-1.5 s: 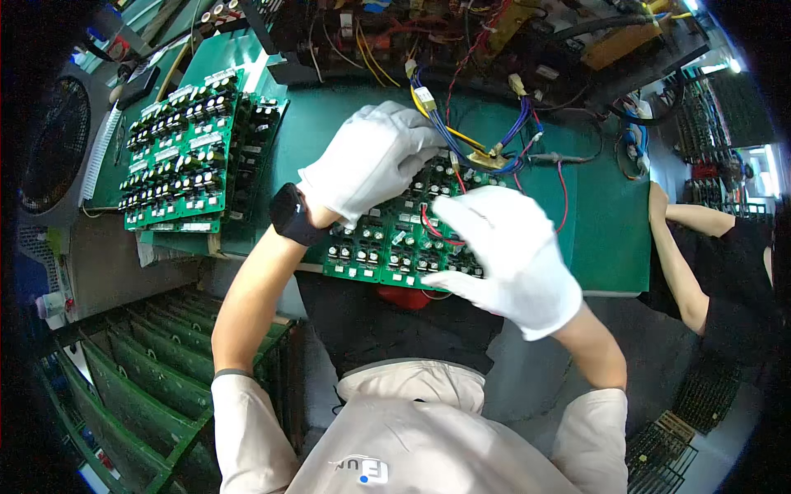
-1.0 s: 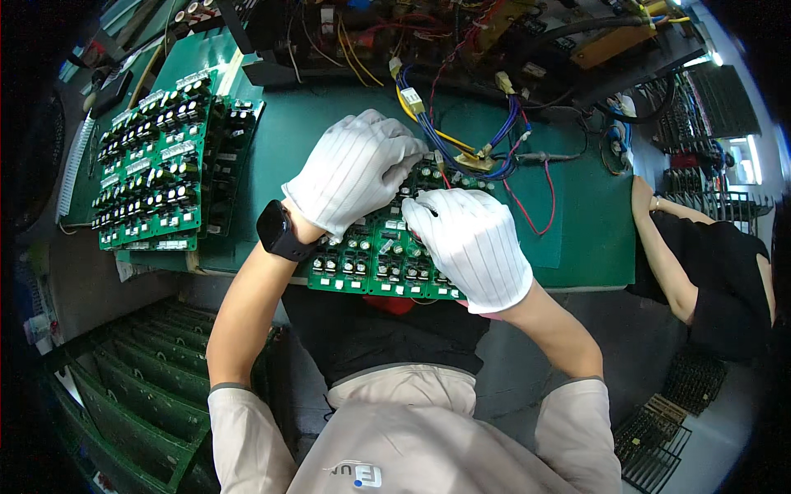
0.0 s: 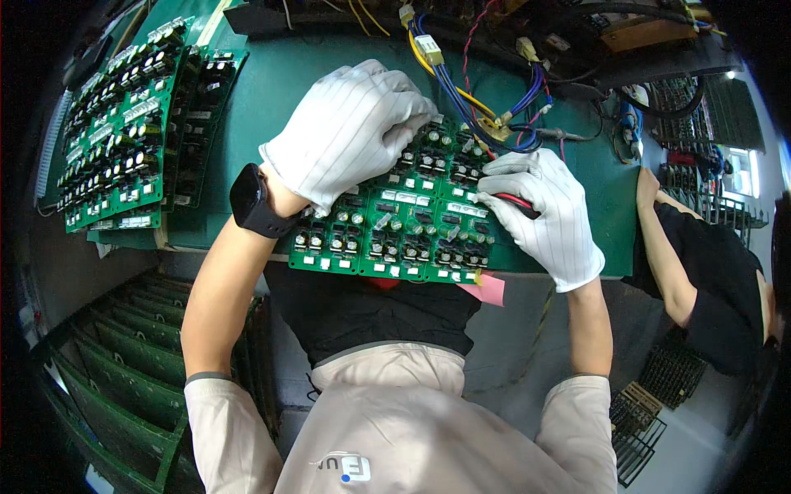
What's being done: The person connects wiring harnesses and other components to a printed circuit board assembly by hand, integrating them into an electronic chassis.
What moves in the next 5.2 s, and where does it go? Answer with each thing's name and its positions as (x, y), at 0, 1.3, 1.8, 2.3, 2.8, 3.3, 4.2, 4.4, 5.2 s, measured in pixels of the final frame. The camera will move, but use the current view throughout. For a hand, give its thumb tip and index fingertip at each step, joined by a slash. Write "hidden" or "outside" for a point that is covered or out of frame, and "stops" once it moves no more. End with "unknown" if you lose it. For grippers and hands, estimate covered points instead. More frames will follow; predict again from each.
red lead with small white plug: (517, 201) (521, 213) (513, 216) (496, 220) (488, 219) (531, 223) stops
left hand: (408, 123)/(416, 110) (415, 123)/(421, 110) (414, 121)/(421, 109) (408, 130)/(418, 115) (396, 138)/(398, 131) (396, 95)/(410, 87) (405, 104)/(413, 96) (421, 135)/(421, 84) (434, 139)/(435, 113)
right hand: (492, 200)/(493, 185) (492, 199)/(499, 193) (483, 202)/(492, 196) (478, 212)/(481, 198) (470, 238)/(480, 190) (568, 126)/(562, 115) (562, 111)/(555, 106) (513, 145)/(509, 126) (548, 76)/(531, 63)

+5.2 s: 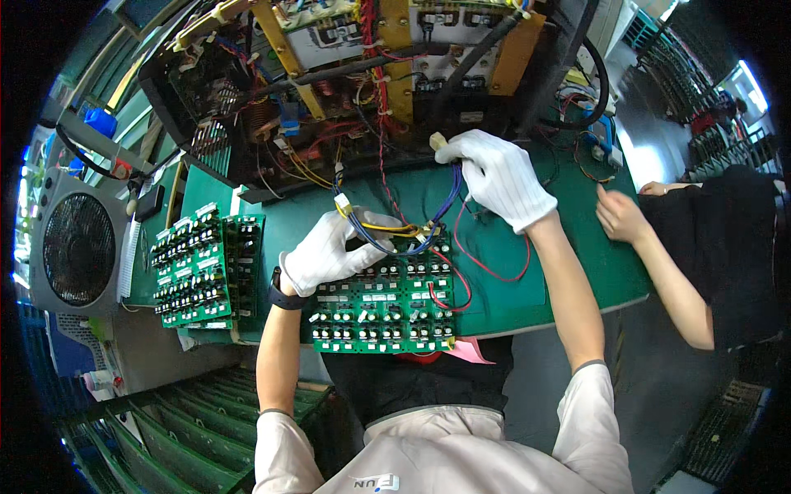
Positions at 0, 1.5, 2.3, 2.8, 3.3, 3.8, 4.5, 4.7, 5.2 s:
left hand: (386, 250)/(391, 227) (403, 250)/(396, 229) (403, 250)/(402, 226) (402, 250)/(400, 228) (401, 252)/(401, 227) (402, 250)/(402, 226) (403, 254)/(404, 236) (385, 248)/(388, 233) (402, 252)/(394, 237)
right hand: (463, 157)/(445, 155) (478, 145)/(473, 133) (483, 141)/(478, 133) (485, 135)/(478, 131) (483, 136)/(478, 131) (482, 134)/(477, 131) (481, 140)/(476, 129) (464, 138)/(466, 115) (533, 196)/(537, 168)

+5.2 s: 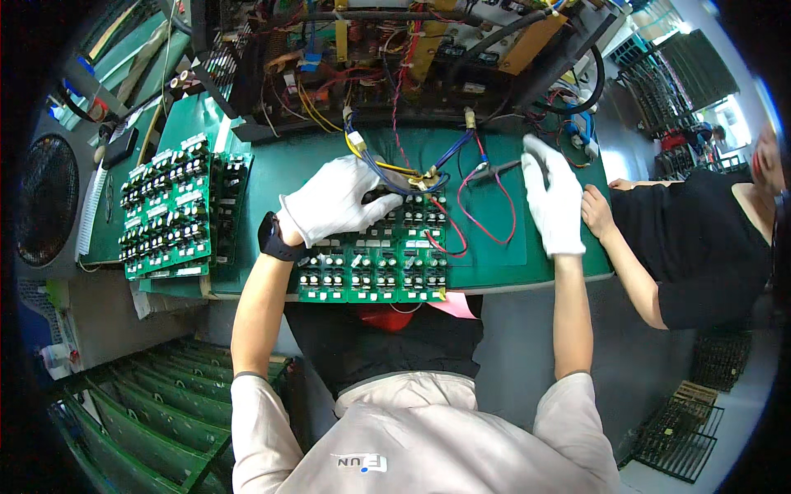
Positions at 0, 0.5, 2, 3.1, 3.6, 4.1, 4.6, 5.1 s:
red lead with small white plug: (463, 245) (439, 211) (469, 247) stops
blue and yellow wire harness with connector block: (423, 177) (423, 177) (417, 175) (409, 175) (405, 175) (398, 175) (405, 171) (418, 177)
left hand: (396, 202)/(386, 188) (397, 191)/(397, 174) (400, 190)/(397, 177) (409, 209)/(395, 178) (405, 197)/(396, 178) (407, 197)/(395, 181) (413, 194)/(400, 178) (409, 190)/(403, 178)
right hand: (522, 164)/(527, 141) (441, 243)/(441, 234) (450, 175)/(441, 156) (430, 190)/(431, 177) (432, 192)/(435, 178) (431, 191)/(429, 175) (436, 185)/(429, 169) (436, 187)/(440, 176)

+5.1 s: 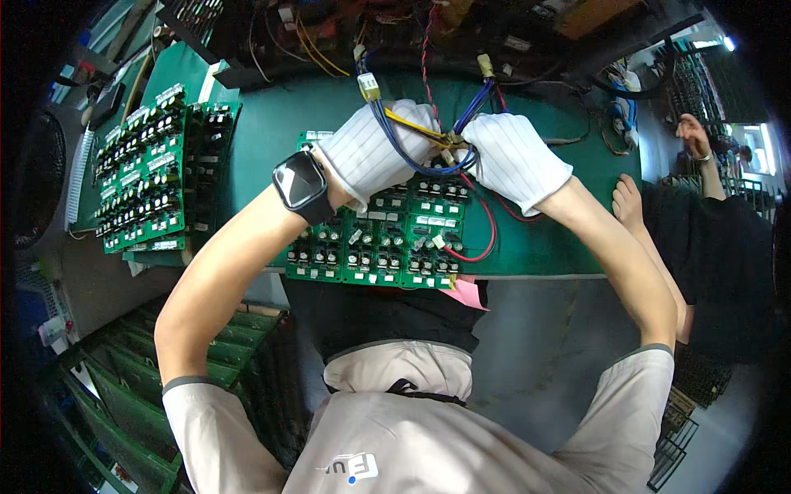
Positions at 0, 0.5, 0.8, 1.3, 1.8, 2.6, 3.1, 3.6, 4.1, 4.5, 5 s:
green circuit board panel with pink tag: (376, 215) (376, 215) (376, 215) (376, 215) (376, 215) (376, 215) (373, 207) (374, 187) (377, 176) (370, 169) (377, 172)
red lead with small white plug: (492, 237) (492, 237) (492, 237) (492, 237) (536, 215) (529, 216) (528, 217) (521, 212) (519, 214) (528, 210) (523, 217)
blue and yellow wire harness with connector block: (445, 143) (447, 132) (453, 108) (444, 110) (444, 117) (450, 126) (439, 127) (437, 126) (453, 128) (452, 117) (436, 128)
left hand: (428, 152)/(423, 136) (427, 144)/(426, 129) (429, 139)/(439, 116) (411, 97)/(403, 94) (420, 118)/(413, 111) (411, 157)/(405, 136) (380, 288)/(405, 223) (386, 257)/(407, 206) (408, 234)/(412, 181) (436, 186)/(413, 166) (425, 149)/(414, 120)
right hand: (461, 151)/(467, 140) (461, 148)/(474, 133) (469, 130)/(479, 119) (467, 128)/(459, 107) (471, 138)/(478, 133) (465, 142)/(462, 146) (459, 139)/(457, 143) (455, 133)/(449, 127) (474, 138)/(470, 116) (467, 129)/(454, 130) (455, 145)/(443, 142)

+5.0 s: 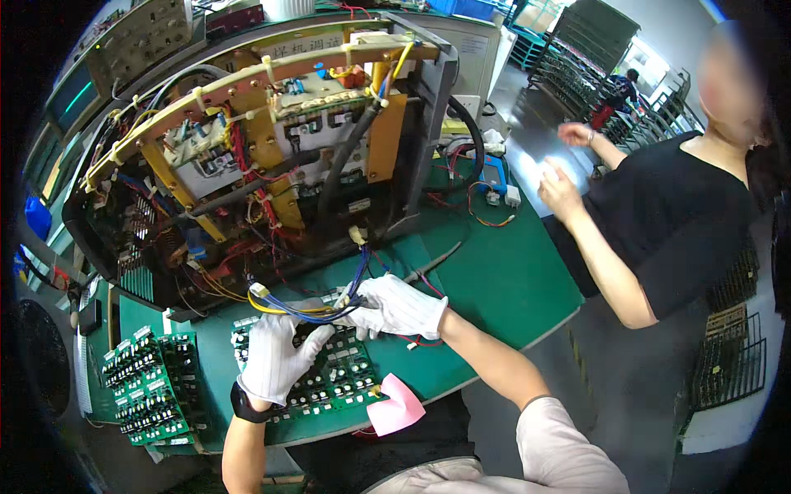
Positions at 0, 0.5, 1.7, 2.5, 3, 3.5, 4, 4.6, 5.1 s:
red lead with small white plug: (426, 343) (419, 345) (428, 343) (426, 342) (428, 342) (426, 343) (433, 344) (432, 343) (456, 315)
blue and yellow wire harness with connector block: (331, 309) (323, 314) (350, 315) (351, 313) (351, 312) (350, 313) (355, 315) (355, 309) (362, 341)
left hand: (327, 330)/(313, 310) (329, 333)/(323, 318) (338, 333)/(331, 317) (339, 335)/(329, 317) (339, 334)/(328, 317) (338, 333)/(328, 317) (341, 335)/(333, 317) (336, 321)/(330, 303) (350, 347)/(341, 341)
right hand: (351, 315)/(345, 313) (344, 327)/(337, 318) (362, 342)/(356, 323) (361, 342)/(358, 322) (358, 340)/(358, 319) (358, 342)/(358, 322) (366, 342)/(362, 320) (357, 332)/(351, 315) (365, 359)/(361, 344)

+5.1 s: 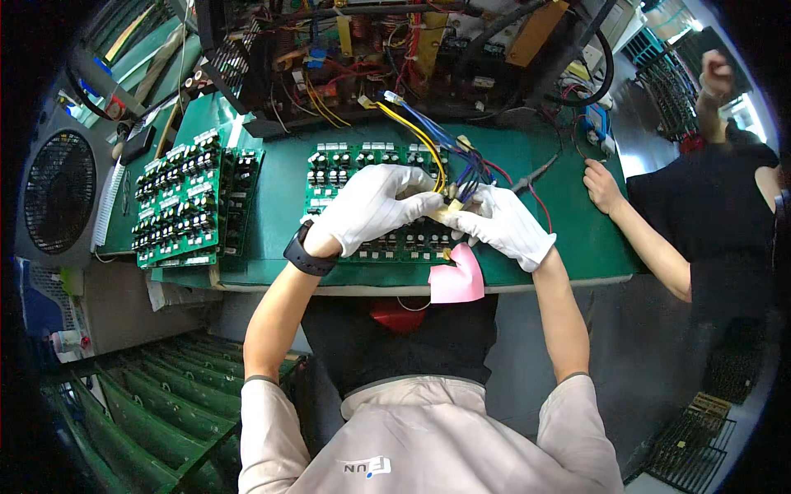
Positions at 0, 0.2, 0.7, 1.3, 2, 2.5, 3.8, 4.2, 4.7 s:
red lead with small white plug: (544, 212) (546, 216) (539, 206) (531, 194) (513, 241) (516, 239) (536, 204) (505, 240) (505, 240)
blue and yellow wire harness with connector block: (449, 203) (449, 213) (440, 188) (430, 186) (431, 188) (432, 182) (432, 193) stops
left hand: (438, 200)/(425, 197) (432, 213)/(423, 202) (421, 194)/(415, 187) (417, 195)/(409, 186) (415, 196)/(406, 179) (419, 192)/(408, 179) (426, 202)/(413, 189) (397, 203)/(401, 186) (375, 206)/(382, 190)
right hand: (446, 220)/(442, 209) (448, 230)/(444, 223) (455, 206)/(455, 193) (443, 203)/(453, 186) (441, 203)/(446, 184) (443, 196)/(462, 183) (441, 207)/(447, 194) (497, 161)/(488, 155) (488, 132)/(486, 128)

